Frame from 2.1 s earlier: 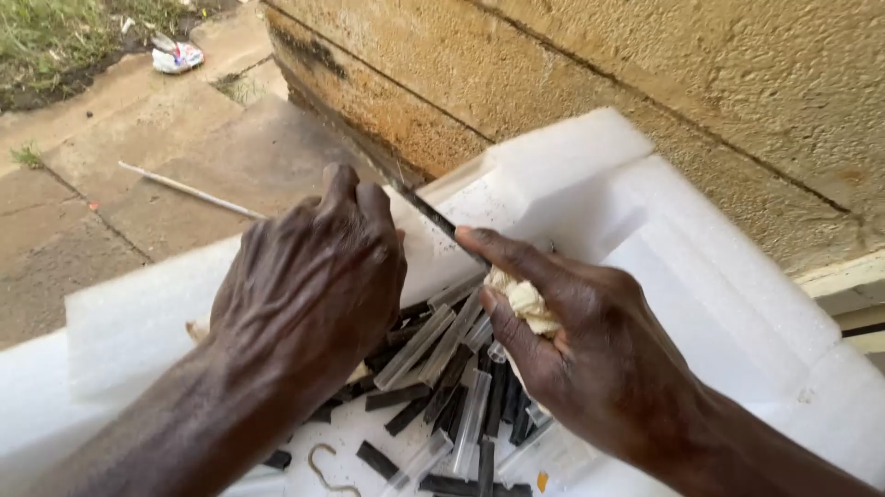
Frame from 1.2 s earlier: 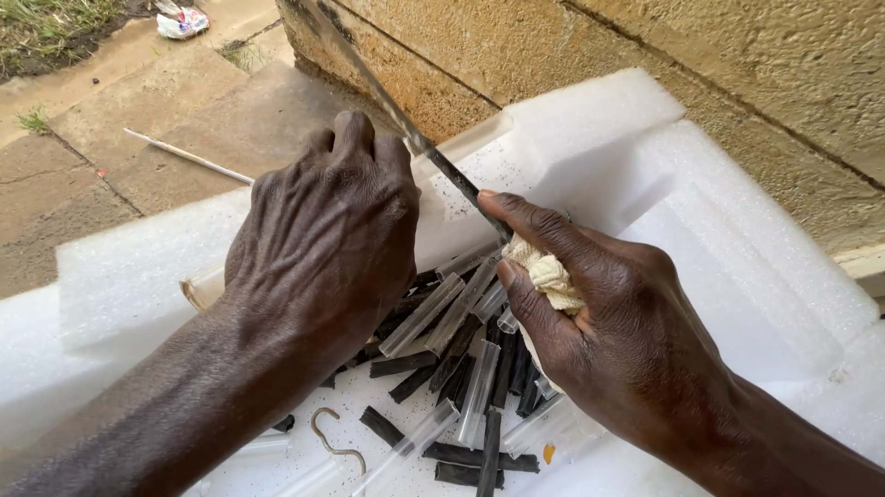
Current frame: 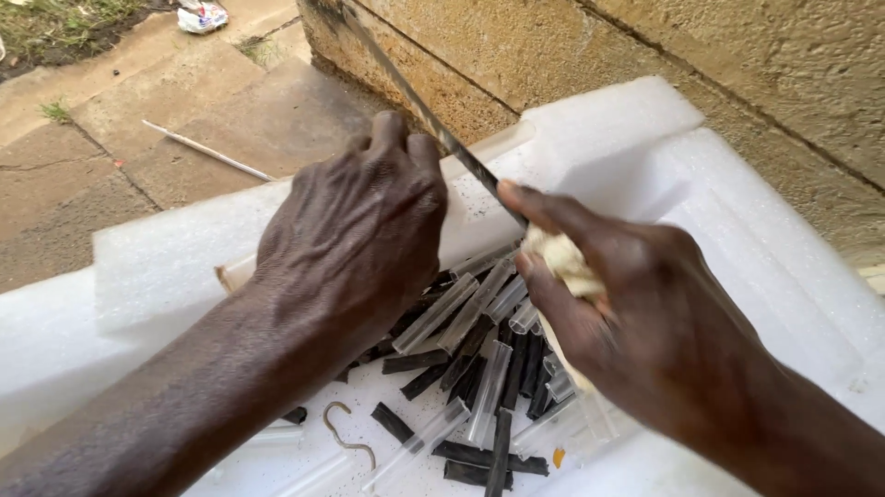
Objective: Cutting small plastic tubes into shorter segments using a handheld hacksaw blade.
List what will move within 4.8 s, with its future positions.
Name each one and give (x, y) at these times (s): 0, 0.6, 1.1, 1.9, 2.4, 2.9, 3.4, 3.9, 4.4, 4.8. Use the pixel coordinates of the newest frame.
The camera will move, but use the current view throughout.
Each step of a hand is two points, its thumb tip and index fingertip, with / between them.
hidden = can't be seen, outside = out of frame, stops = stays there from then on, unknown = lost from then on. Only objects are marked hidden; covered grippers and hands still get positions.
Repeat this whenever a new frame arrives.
hacksaw blade with cloth-wrapped grip: (459, 152) (459, 154) (452, 162) (453, 171) (462, 170) (448, 183) (459, 184) (448, 184) (455, 173) (464, 170)
left hand: (405, 190)/(411, 171) (411, 185)/(411, 169) (406, 182)/(412, 168) (412, 172)/(413, 183) (424, 173)/(413, 206) (430, 161)/(414, 191) (417, 169)/(405, 210) (414, 166)/(401, 177) (424, 171)/(411, 152) (408, 174)/(403, 178)
right hand: (520, 267)/(504, 182) (538, 292)/(525, 203) (540, 293)/(521, 209) (526, 283)/(507, 199) (537, 292)/(524, 209) (521, 305)/(508, 214) (535, 316)/(518, 213) (521, 310)/(504, 216) (519, 310)/(507, 206) (525, 308)/(510, 213)

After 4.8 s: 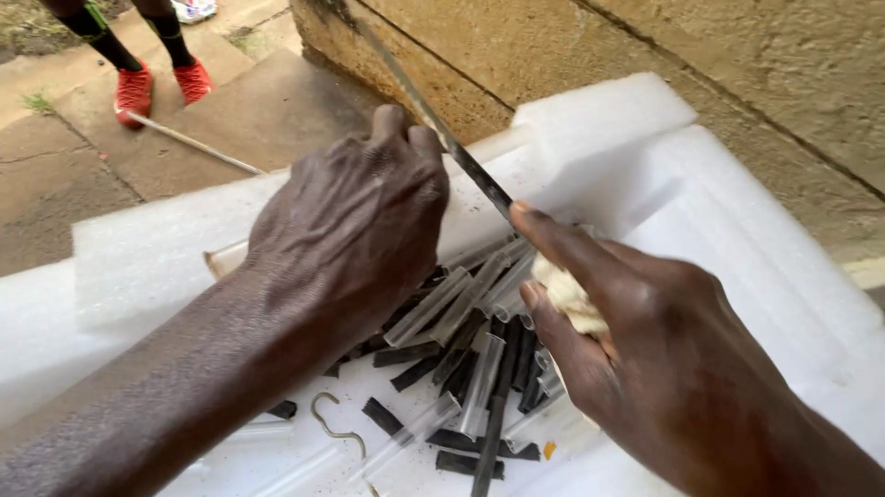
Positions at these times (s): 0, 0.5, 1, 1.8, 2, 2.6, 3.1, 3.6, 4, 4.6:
hacksaw blade with cloth-wrapped grip: (466, 163) (484, 158) (475, 161) (462, 141) (468, 150) (455, 138) (447, 132) (456, 122) (457, 130) (606, 145)
long clear plastic tube: (454, 164) (459, 156) (461, 156) (461, 163) (454, 152) (454, 162) (428, 156) (436, 155) (439, 158) (539, 154)
left hand: (407, 168)/(402, 172) (416, 159)/(408, 170) (427, 168)/(412, 179) (421, 182)/(417, 175) (415, 165)/(408, 184) (420, 176)/(411, 177) (425, 197)/(384, 218) (440, 187)/(423, 172) (437, 190)/(426, 168) (536, 180)/(528, 169)
right hand: (527, 302)/(512, 206) (529, 312)/(520, 203) (532, 332)/(526, 211) (496, 263)/(484, 166) (528, 304)/(515, 203) (487, 268)/(473, 161) (515, 274)/(499, 162) (540, 293)/(518, 166) (545, 301)/(505, 167) (656, 314)/(667, 197)

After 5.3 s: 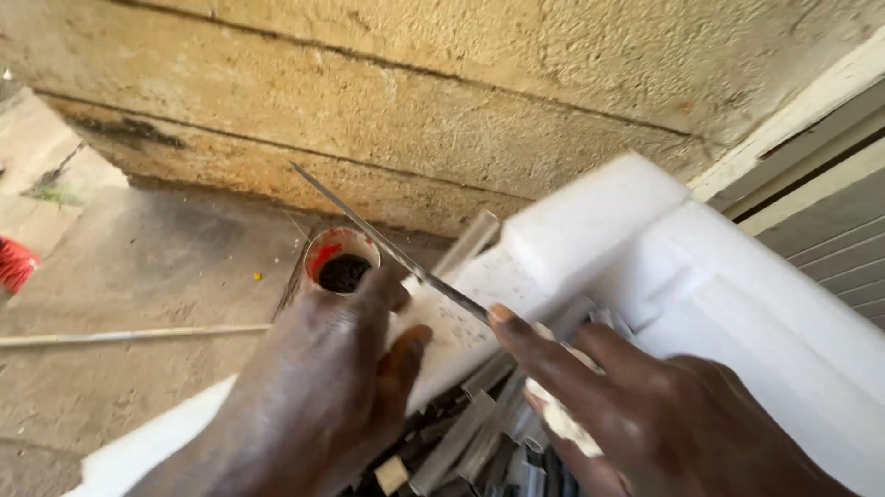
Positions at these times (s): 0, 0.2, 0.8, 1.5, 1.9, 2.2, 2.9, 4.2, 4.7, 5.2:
hacksaw blade with cloth-wrapped grip: (434, 282) (484, 301) (501, 335) (534, 296) (528, 313) (487, 290) (534, 324) (551, 249) (541, 313) (528, 314)
long clear plastic tube: (408, 293) (442, 296) (448, 320) (509, 302) (486, 312) (488, 313) (475, 316) (474, 320) (488, 321) (474, 323)
left hand: (421, 333)/(408, 293) (452, 343)/(436, 311) (448, 360)/(425, 334) (510, 336)/(483, 311) (486, 350)/(462, 322) (486, 351)/(457, 338) (482, 349)/(455, 336) (495, 346)/(475, 333) (495, 354)/(454, 392) (491, 342)/(459, 319)
right hand: (557, 416)/(500, 317) (617, 459)/(566, 360) (646, 495)/(598, 387) (609, 421)/(573, 319) (647, 463)/(602, 344) (583, 408)/(534, 313) (656, 481)/(616, 367) (657, 415)/(625, 308) (648, 450)/(636, 362) (621, 436)/(600, 353)

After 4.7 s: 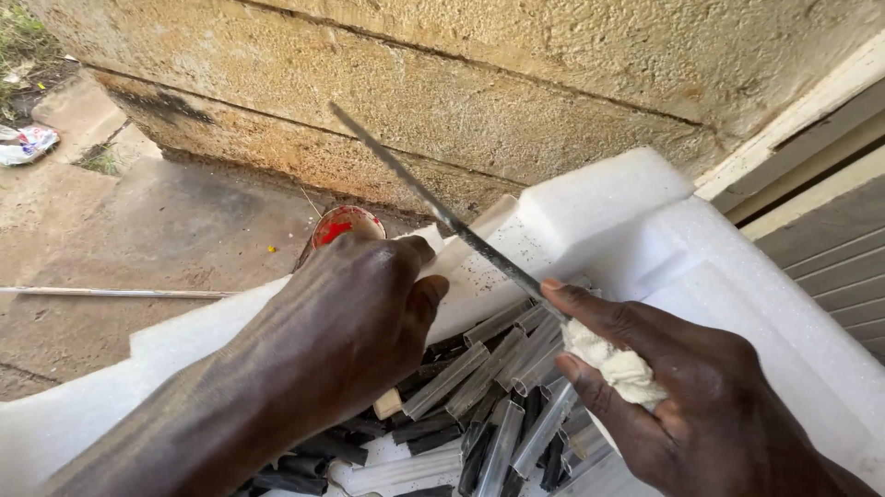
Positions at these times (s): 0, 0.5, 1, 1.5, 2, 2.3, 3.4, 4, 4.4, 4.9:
hacksaw blade with cloth-wrapped grip: (476, 243) (461, 241) (444, 231) (436, 225) (432, 232) (470, 226) (470, 259) (443, 236) (479, 225) (453, 247)
long clear plastic tube: (436, 257) (430, 264) (438, 266) (429, 261) (427, 264) (417, 267) (427, 269) (408, 256) (415, 264) (418, 265)
left hand: (439, 287)/(399, 318) (442, 281)/(418, 262) (451, 288)/(436, 280) (443, 282)/(438, 266) (447, 278)/(437, 268) (444, 280)/(427, 270) (448, 285)/(425, 292) (429, 270)/(420, 274) (430, 268)/(417, 289) (434, 272)/(416, 287)
right hand: (565, 375)/(555, 289) (540, 359)/(522, 278) (512, 335)/(484, 258) (497, 329)/(470, 250) (505, 352)/(465, 252) (565, 372)/(544, 262) (566, 394)/(546, 307) (528, 380)/(493, 271) (565, 377)/(558, 280) (539, 377)/(518, 292)

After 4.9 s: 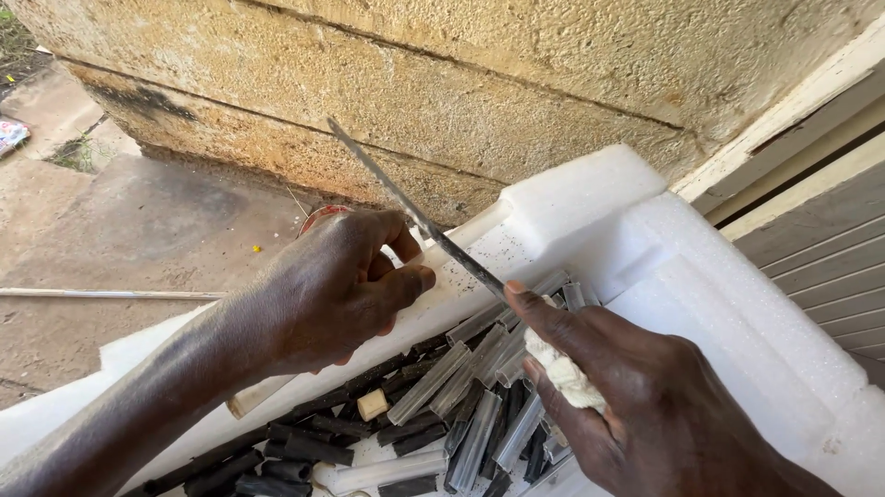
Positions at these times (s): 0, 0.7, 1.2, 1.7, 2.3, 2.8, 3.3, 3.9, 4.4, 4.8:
hacksaw blade with cloth-wrapped grip: (447, 244) (425, 227) (424, 223) (412, 208) (458, 242) (457, 231) (449, 242) (445, 214) (442, 228) (416, 211)
long clear plastic tube: (411, 262) (445, 268) (429, 260) (421, 253) (410, 260) (406, 262) (406, 249) (417, 241) (415, 240) (425, 254)
left hand: (427, 270)/(409, 284) (440, 299)/(425, 278) (432, 292)/(413, 284) (424, 281)/(382, 287) (428, 278)/(402, 263) (425, 266)/(408, 283) (423, 256)/(388, 293) (425, 250)/(383, 298) (418, 251)/(385, 299) (427, 255)/(396, 305)
right hand: (532, 375)/(512, 290) (512, 350)/(463, 252) (495, 349)/(450, 244) (483, 324)/(458, 236) (548, 378)/(521, 280) (553, 375)/(541, 273) (553, 386)/(530, 292) (518, 358)/(510, 261) (524, 366)/(508, 278) (504, 352)/(463, 239)

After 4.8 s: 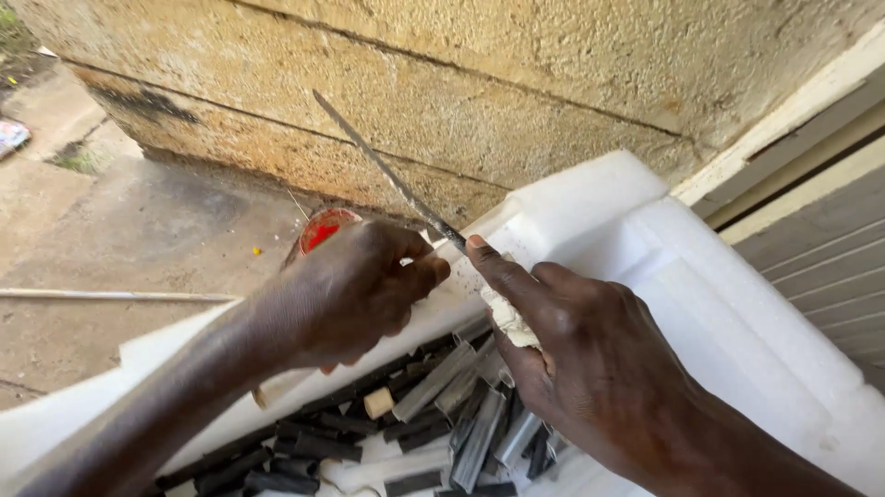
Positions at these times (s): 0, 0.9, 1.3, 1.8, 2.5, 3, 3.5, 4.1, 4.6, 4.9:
hacksaw blade with cloth-wrapped grip: (425, 211) (453, 230) (457, 240) (458, 242) (565, 235) (522, 233) (490, 229) (471, 206) (490, 224) (478, 216)
long clear plastic tube: (433, 253) (426, 235) (431, 250) (428, 241) (475, 232) (474, 233) (473, 231) (478, 237) (474, 229) (478, 226)
left hand: (435, 254)/(405, 302) (429, 247)/(406, 295) (445, 272)/(409, 322) (435, 255)/(398, 300) (481, 254)/(437, 291) (477, 259)/(443, 250) (442, 256)/(438, 235) (452, 274)/(449, 277) (440, 259)/(439, 273) (455, 255)/(444, 293)
right hand: (508, 348)/(471, 238) (547, 386)/(510, 270) (563, 413)/(513, 283) (548, 383)/(501, 297) (649, 383)/(648, 295) (594, 362)/(592, 268) (563, 351)/(544, 265) (550, 339)/(505, 235) (563, 354)/(533, 256) (543, 342)/(506, 244)

